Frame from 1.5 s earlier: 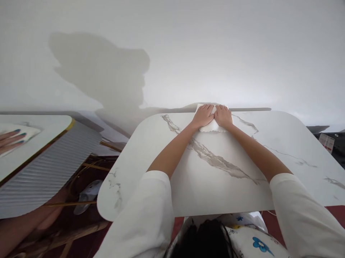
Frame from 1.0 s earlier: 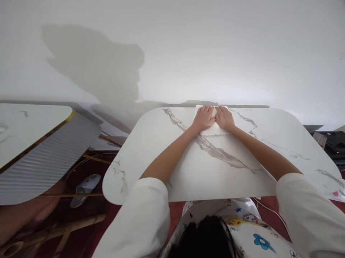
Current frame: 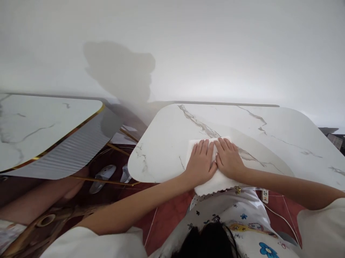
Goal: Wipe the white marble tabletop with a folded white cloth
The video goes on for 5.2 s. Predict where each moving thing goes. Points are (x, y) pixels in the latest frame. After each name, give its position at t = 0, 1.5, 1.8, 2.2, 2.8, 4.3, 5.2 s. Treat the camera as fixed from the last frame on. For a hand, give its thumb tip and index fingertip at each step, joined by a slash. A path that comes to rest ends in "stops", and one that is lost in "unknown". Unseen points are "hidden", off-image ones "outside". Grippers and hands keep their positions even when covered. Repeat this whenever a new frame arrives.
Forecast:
folded white cloth: (215, 166) (201, 110) (202, 115) (202, 136) (193, 161) (182, 109) (178, 145)
left hand: (214, 160)/(213, 143) (201, 107)/(204, 100) (202, 111)/(203, 104) (201, 131)/(200, 121) (189, 155)/(189, 140) (181, 104)/(183, 99) (175, 139)/(173, 127)
right hand: (218, 153)/(214, 141) (204, 105)/(204, 100) (205, 108)/(203, 103) (204, 127)/(201, 120) (193, 151)/(190, 139) (185, 102)/(185, 99) (178, 134)/(174, 126)

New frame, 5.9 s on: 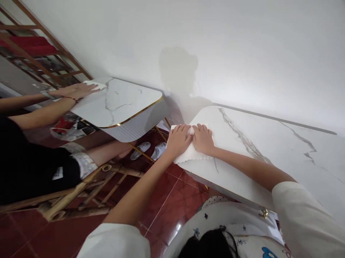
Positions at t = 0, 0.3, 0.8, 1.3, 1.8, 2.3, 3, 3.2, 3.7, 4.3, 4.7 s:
folded white cloth: (190, 144) (198, 127) (207, 115) (209, 114) (197, 127) (191, 156) (219, 138) (220, 128) (223, 115) (226, 116) (229, 124)
left hand: (191, 133)/(193, 127) (198, 119)/(200, 115) (207, 107)/(208, 104) (210, 108)/(213, 104) (197, 123)/(200, 115) (192, 151)/(194, 138) (219, 131)/(221, 123) (220, 122)/(224, 116) (224, 109)/(226, 105) (227, 111)/(228, 105) (230, 120)/(232, 112)
right hand: (195, 133)/(192, 127) (202, 118)/(199, 115) (211, 106)/(209, 104) (214, 107)/(214, 104) (201, 121)/(203, 115) (196, 148)/(195, 137) (223, 130)/(221, 122) (225, 121)/(223, 115) (228, 108)/(225, 105) (231, 110)/(228, 105) (235, 118)/(233, 112)

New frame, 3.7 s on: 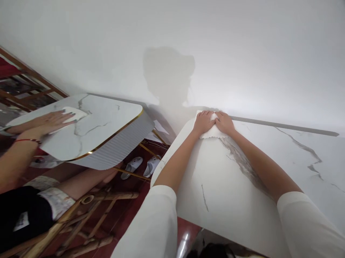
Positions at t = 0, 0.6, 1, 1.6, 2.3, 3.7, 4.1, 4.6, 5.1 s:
folded white cloth: (213, 125) (216, 127) (220, 137) (227, 179) (241, 171) (254, 134) (261, 147) (272, 203) (292, 204)
left hand: (213, 120)/(214, 114) (216, 122)/(217, 114) (221, 132)/(222, 123) (226, 169)/(222, 154) (240, 162)/(239, 152) (255, 128)/(254, 122) (262, 141)/(260, 134) (275, 194)/(268, 172) (297, 198)/(289, 175)
right hand: (217, 118)/(214, 114) (220, 120)/(217, 114) (225, 130)/(223, 122) (232, 168)/(230, 154) (246, 162)/(243, 150) (260, 129)/(256, 122) (267, 141)/(263, 132) (280, 193)/(274, 173) (303, 198)/(295, 178)

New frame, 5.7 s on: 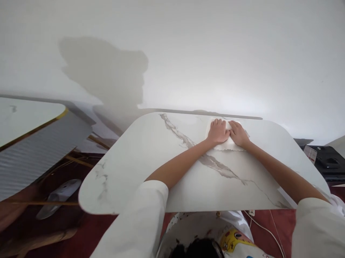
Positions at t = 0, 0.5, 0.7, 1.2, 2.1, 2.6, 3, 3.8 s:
folded white cloth: (227, 136) (222, 124) (222, 123) (224, 133) (249, 183) (243, 150) (241, 130) (245, 131)
left hand: (227, 130)/(225, 125) (222, 118)/(222, 117) (223, 118)/(222, 116) (224, 127)/(223, 121) (254, 177)/(249, 160) (248, 143)/(244, 137) (245, 122)/(239, 119) (248, 125)/(243, 120)
right hand: (230, 129)/(227, 123) (226, 119)/(223, 113) (226, 118)/(223, 113) (227, 127)/(225, 120) (256, 174)/(249, 159) (249, 142)/(245, 134) (246, 123)/(242, 117) (249, 126)/(246, 120)

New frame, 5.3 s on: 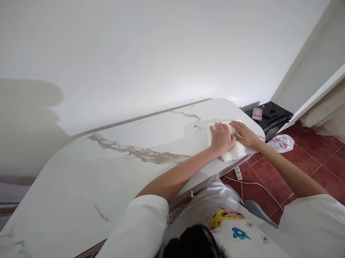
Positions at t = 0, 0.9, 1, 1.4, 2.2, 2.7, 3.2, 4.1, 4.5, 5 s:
folded white cloth: (231, 142) (217, 116) (214, 114) (215, 109) (234, 122) (248, 138) (240, 126) (214, 107) (215, 112) (224, 127)
left hand: (232, 133)/(225, 126) (216, 108)/(212, 105) (215, 106)/(211, 103) (216, 102)/(212, 100) (236, 114)/(229, 110) (251, 130)/(241, 121) (243, 118)/(236, 113) (216, 101)/(213, 100) (216, 106)/(211, 104) (226, 120)/(219, 115)
right hand: (233, 132)/(228, 124) (217, 107)/(213, 103) (217, 105)/(212, 101) (217, 101)/(212, 98) (236, 113)/(231, 108) (251, 129)/(245, 121) (243, 117)/(238, 112) (217, 101)/(213, 97) (216, 105)/(211, 101) (226, 117)/(220, 111)

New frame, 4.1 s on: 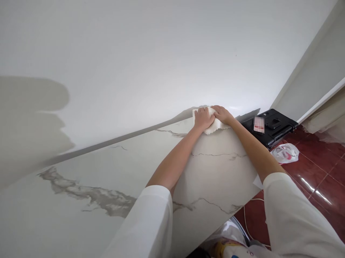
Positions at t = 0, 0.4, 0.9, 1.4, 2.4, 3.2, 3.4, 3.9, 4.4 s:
folded white cloth: (211, 120) (212, 128) (224, 148) (239, 177) (197, 130) (193, 126) (194, 129) (202, 151) (220, 197)
left hand: (213, 114)/(209, 112) (213, 121)/(207, 118) (226, 141)/(217, 133) (241, 170)/(227, 154) (195, 123)/(192, 119) (192, 119)/(189, 115) (193, 123)/(188, 118) (201, 145)/(193, 137) (217, 189)/(205, 169)
right hand: (214, 113)/(210, 109) (213, 119)/(208, 113) (226, 137)/(218, 128) (241, 164)/(230, 150) (199, 122)/(195, 116) (195, 118)/(192, 112) (196, 121)/(192, 115) (204, 140)/(197, 132) (220, 182)/(209, 166)

